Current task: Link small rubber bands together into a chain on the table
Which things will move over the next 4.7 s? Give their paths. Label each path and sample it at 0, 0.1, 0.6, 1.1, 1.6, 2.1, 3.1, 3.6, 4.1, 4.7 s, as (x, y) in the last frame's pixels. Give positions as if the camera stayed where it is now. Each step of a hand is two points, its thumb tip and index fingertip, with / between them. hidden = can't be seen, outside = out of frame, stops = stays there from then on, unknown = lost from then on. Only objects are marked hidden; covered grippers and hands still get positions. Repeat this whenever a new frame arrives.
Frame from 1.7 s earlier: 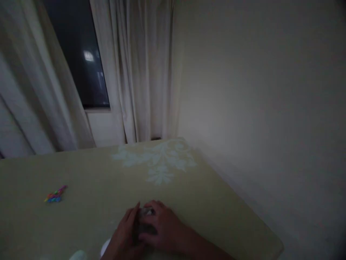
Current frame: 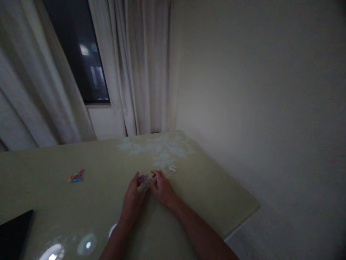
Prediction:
small clear plastic box with white label: (144, 181) (146, 181) (143, 185) (131, 183) (129, 182) (135, 180) (131, 186) stops
pile of small rubber bands: hidden hidden hidden (145, 185) (148, 185) (151, 186) (158, 188) (158, 187) (156, 185) (155, 185)
left hand: (146, 185)/(140, 171) (145, 185)/(143, 173) (137, 188)/(141, 178) (133, 184)/(127, 177) (131, 183)/(124, 177) (135, 182)/(130, 174) (156, 186)/(154, 184) (156, 186)/(154, 183) (151, 189)/(153, 180) (154, 184)/(158, 180)
right hand: (149, 182)/(150, 172) (150, 183)/(148, 174) (148, 188)/(146, 183) (140, 193)/(144, 178) (145, 189)/(145, 188) (152, 182)/(144, 177) (161, 192)/(161, 186) (165, 205)/(160, 207) (159, 184)/(157, 179) (158, 182)/(155, 182)

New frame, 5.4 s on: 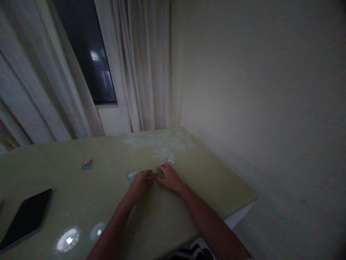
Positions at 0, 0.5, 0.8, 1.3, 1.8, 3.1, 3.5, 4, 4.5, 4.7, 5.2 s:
left hand: (150, 179)/(153, 171) (151, 172)/(155, 168) (147, 175)/(153, 168) (158, 174)/(157, 169) (156, 187)/(156, 175) (152, 182)/(155, 176) (152, 176)/(155, 172) (137, 175)/(139, 173) (153, 175)/(155, 176) (151, 173)/(154, 171) (137, 175)/(139, 170)
right hand: (157, 177)/(155, 169) (157, 170)/(153, 169) (160, 171)/(154, 166) (158, 184)/(158, 173) (159, 183)/(158, 172) (157, 180)/(155, 174) (157, 175)/(155, 172) (160, 173)/(155, 173) (157, 175)/(154, 175) (158, 173)/(154, 173) (151, 182)/(151, 171)

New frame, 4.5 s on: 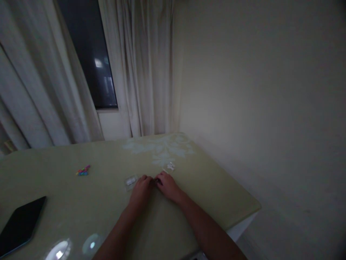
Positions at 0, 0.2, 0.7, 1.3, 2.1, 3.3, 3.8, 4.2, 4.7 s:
rubber band chain: hidden hidden hidden hidden (152, 178) (138, 174) (142, 178) (153, 176) (152, 176)
left hand: (152, 182)/(154, 183) (150, 180)/(153, 178) (135, 182)/(138, 176) (143, 183)/(147, 178) (149, 180)/(152, 179) (137, 169)/(138, 173) (142, 170)/(140, 176) (149, 175)/(145, 173) (152, 177)/(151, 178)
right hand: (156, 182)/(153, 182) (157, 180)/(153, 179) (149, 189)/(150, 178) (160, 180)/(156, 177) (154, 182)/(153, 179) (143, 195)/(145, 189) (149, 187)/(149, 186) (154, 175)/(155, 177) (154, 175)/(154, 178)

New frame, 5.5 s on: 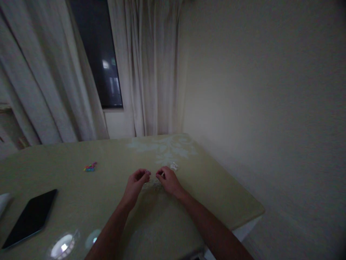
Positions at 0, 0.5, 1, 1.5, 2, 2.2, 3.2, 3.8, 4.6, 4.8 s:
right hand: (156, 176)/(156, 176) (158, 184)/(158, 186) (158, 184)/(156, 183) (164, 177)/(163, 178) (166, 185)/(163, 185) (165, 181)/(163, 181) (155, 173)/(157, 174) (152, 184)/(152, 180) (152, 174)/(153, 175) (152, 174)/(152, 174)

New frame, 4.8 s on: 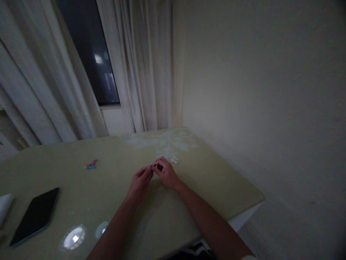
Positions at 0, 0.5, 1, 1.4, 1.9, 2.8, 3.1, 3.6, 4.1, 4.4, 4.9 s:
rubber band chain: (152, 167) (152, 167) (152, 167) (153, 168) (152, 168) (148, 167) (149, 167) (152, 168) (146, 168) (145, 165) (144, 165)
left hand: (151, 167)/(152, 167) (152, 167)/(152, 167) (155, 170)/(155, 170) (155, 170)/(156, 170) (157, 173)/(155, 173) (150, 166)/(151, 167) (152, 167)/(152, 168) (157, 170)/(155, 171) (153, 168)/(151, 169) (148, 164)/(147, 166) (146, 164)/(146, 166)
right hand: (152, 168)/(153, 169) (152, 167)/(153, 165) (153, 166)/(154, 165) (154, 166)/(154, 166) (155, 168)/(154, 167) (161, 176)/(159, 176) (160, 167)/(160, 168) (153, 166)/(154, 168) (164, 169)/(164, 169) (157, 179)/(157, 177) (162, 169)/(162, 169)

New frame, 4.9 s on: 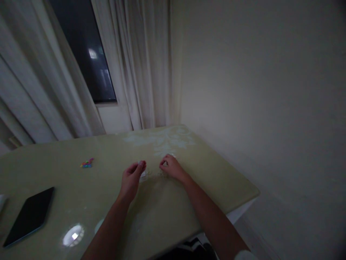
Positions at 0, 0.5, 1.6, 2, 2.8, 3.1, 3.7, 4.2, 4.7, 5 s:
rubber band chain: (142, 162) (142, 162) (146, 164) (147, 165) (147, 165) (146, 165) (146, 164) (148, 165) (156, 168) (151, 167)
left hand: (144, 162)/(144, 163) (145, 163)/(145, 161) (151, 166)/(150, 164) (153, 167)/(152, 166) (154, 167)/(152, 168) (153, 165)/(151, 166) (151, 164)/(151, 167) (153, 166)/(153, 168) (161, 169)/(160, 171) (157, 166)/(156, 170)
right hand: (160, 166)/(160, 167) (158, 173)/(158, 171) (161, 175)/(161, 175) (159, 161)/(158, 163) (163, 162)/(163, 161) (168, 173)/(167, 172) (169, 174)/(168, 174) (166, 177)/(166, 176) (159, 167)/(160, 168) (164, 158)/(163, 158)

